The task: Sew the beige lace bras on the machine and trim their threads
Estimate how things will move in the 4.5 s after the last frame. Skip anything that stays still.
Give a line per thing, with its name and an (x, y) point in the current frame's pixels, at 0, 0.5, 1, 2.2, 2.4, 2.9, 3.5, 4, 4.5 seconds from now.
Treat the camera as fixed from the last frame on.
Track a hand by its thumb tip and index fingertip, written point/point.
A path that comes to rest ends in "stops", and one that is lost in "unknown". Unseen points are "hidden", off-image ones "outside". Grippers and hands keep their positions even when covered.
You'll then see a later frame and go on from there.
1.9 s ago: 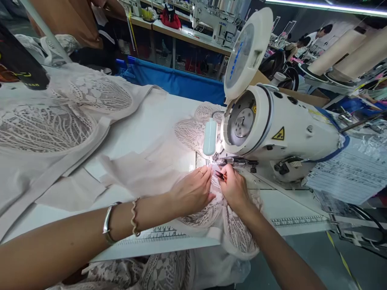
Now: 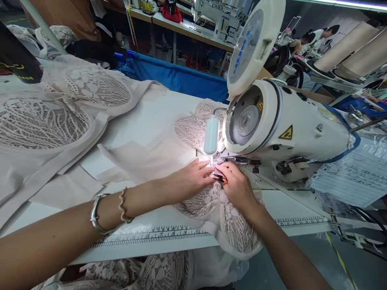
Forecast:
beige lace bra: (218, 201) (215, 192) (215, 189) (216, 179) (216, 178) (217, 181) (217, 176) stops
black thread snips: (218, 177) (225, 178) (230, 191) (227, 179) (227, 178) (234, 194) (230, 182) (232, 177) (214, 217)
right hand: (226, 176)/(214, 168) (228, 178)/(222, 177) (233, 189)/(222, 178) (230, 174)/(215, 169) (233, 171)/(218, 167) (242, 183)/(222, 180) (240, 176)/(218, 170) (235, 171)/(224, 164) (204, 206)/(197, 214)

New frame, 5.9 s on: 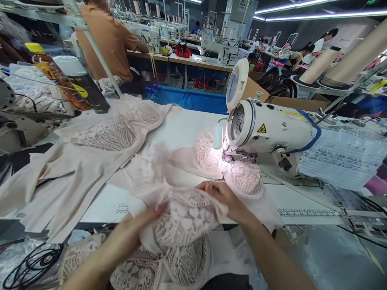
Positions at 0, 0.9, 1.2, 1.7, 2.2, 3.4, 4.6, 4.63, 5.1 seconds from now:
beige lace bra: (172, 205) outside outside outside outside outside outside outside outside
black thread snips: hidden outside outside (250, 259) (256, 266) outside (246, 287) (243, 288) (241, 289)
left hand: (162, 203)/(172, 188) outside outside (179, 266)/(168, 261) (182, 266)/(171, 259) (226, 278)/(226, 272) (203, 267)/(204, 267) stops
right hand: (206, 183)/(202, 200) outside outside (242, 282)/(249, 276) outside/(255, 278) (234, 277)/(223, 282) outside outside outside

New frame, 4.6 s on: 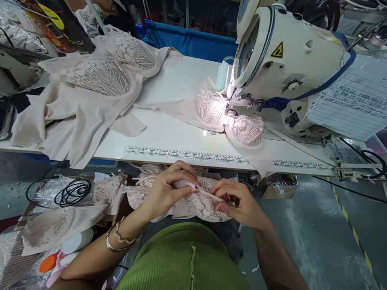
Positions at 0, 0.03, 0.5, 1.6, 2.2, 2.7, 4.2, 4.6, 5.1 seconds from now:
beige lace bra: (190, 201) (191, 201) (193, 204) (197, 200) (196, 204) (197, 196) (218, 206) (221, 205) (228, 203)
black thread snips: (233, 200) (230, 200) (228, 200) (255, 213) (259, 207) (263, 199) (257, 195) (263, 191) (264, 189)
left hand: (198, 188)/(200, 187) (198, 188)/(200, 187) (198, 189)/(200, 189) (196, 188)/(198, 189) (199, 192)/(202, 192) (187, 178)/(186, 178) (222, 193)/(219, 199) (227, 193)/(216, 201) (236, 200)/(231, 191)
right hand: (214, 208)/(215, 207) (213, 209)/(215, 208) (217, 208)/(215, 209) (248, 202)/(238, 216) (222, 216)/(227, 219) (244, 190)/(243, 199) (234, 196)/(239, 195) (242, 189)/(253, 197) (241, 187)/(252, 188)

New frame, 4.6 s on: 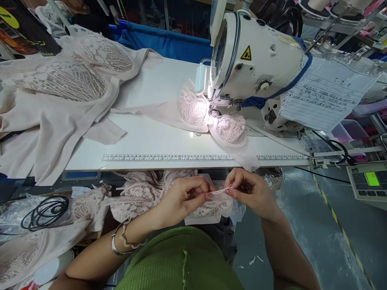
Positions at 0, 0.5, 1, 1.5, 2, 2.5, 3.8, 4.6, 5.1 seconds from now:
beige lace bra: (207, 205) (214, 203) (208, 200) (209, 202) (211, 201) (224, 202) (215, 201) (171, 174) (171, 174)
black thread snips: (245, 187) (246, 185) (234, 184) (224, 183) (233, 180) (303, 203) (293, 190) (267, 178) (224, 184)
left hand: (212, 192)/(202, 202) (220, 198)/(216, 190) (226, 184)/(221, 190) (221, 187)/(218, 191) (222, 185)/(215, 180) (197, 204)/(198, 190) (205, 216)/(205, 178) (165, 163)/(184, 160) (161, 162)/(188, 162)
right hand: (226, 187)/(236, 193) (224, 185)/(235, 185) (242, 176)/(236, 186) (222, 183)/(225, 185) (221, 178)/(225, 187) (275, 186)/(274, 190) (274, 178)/(268, 183) (248, 172)/(246, 181) (208, 180)/(212, 189)

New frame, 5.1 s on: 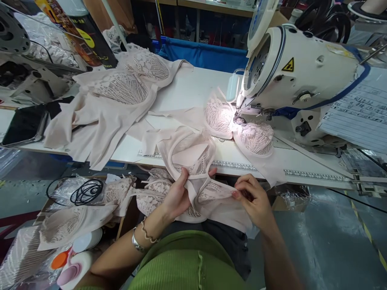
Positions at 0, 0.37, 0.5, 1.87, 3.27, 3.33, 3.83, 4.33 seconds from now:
beige lace bra: (197, 176) (193, 174) (192, 173) (183, 201) (185, 174) stops
black thread snips: (248, 194) (261, 207) (266, 211) (228, 211) (247, 136) (247, 137) (245, 136) (244, 133)
left hand: (188, 163)/(211, 166) (182, 159)/(206, 166) (178, 157)/(202, 162) unknown
right hand: (232, 188)/(234, 197) (242, 208)/(246, 216) (248, 212)/(253, 220) (240, 209)/(232, 214) (253, 134)/(236, 127) (253, 134)/(236, 127) (253, 134)/(236, 127) (243, 133)/(242, 131)

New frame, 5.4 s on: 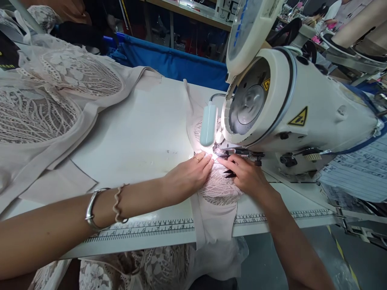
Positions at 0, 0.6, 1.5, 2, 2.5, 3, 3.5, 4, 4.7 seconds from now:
beige lace bra: (210, 168) (205, 171) (206, 175) (202, 180) (197, 181) (192, 177) (190, 168) (193, 161) (194, 154)
black thread snips: (230, 173) (228, 174) (239, 163) (239, 166) (238, 173) (233, 178) hidden hidden hidden
left hand: (201, 171)/(213, 161) (199, 158)/(213, 157) (211, 178)/(212, 177) (217, 178)/(210, 185) (212, 179)/(215, 173) (214, 179)/(215, 174) (211, 165)/(208, 166) (209, 163)/(207, 168) (204, 161)/(206, 168)
right hand: (240, 171)/(219, 160) (241, 172)/(219, 159) (229, 161)/(234, 167) (226, 172)/(224, 176) (235, 170)/(223, 168) (231, 167)/(218, 169) (235, 168)/(214, 164) (230, 168)/(213, 165) (229, 167)/(216, 168)

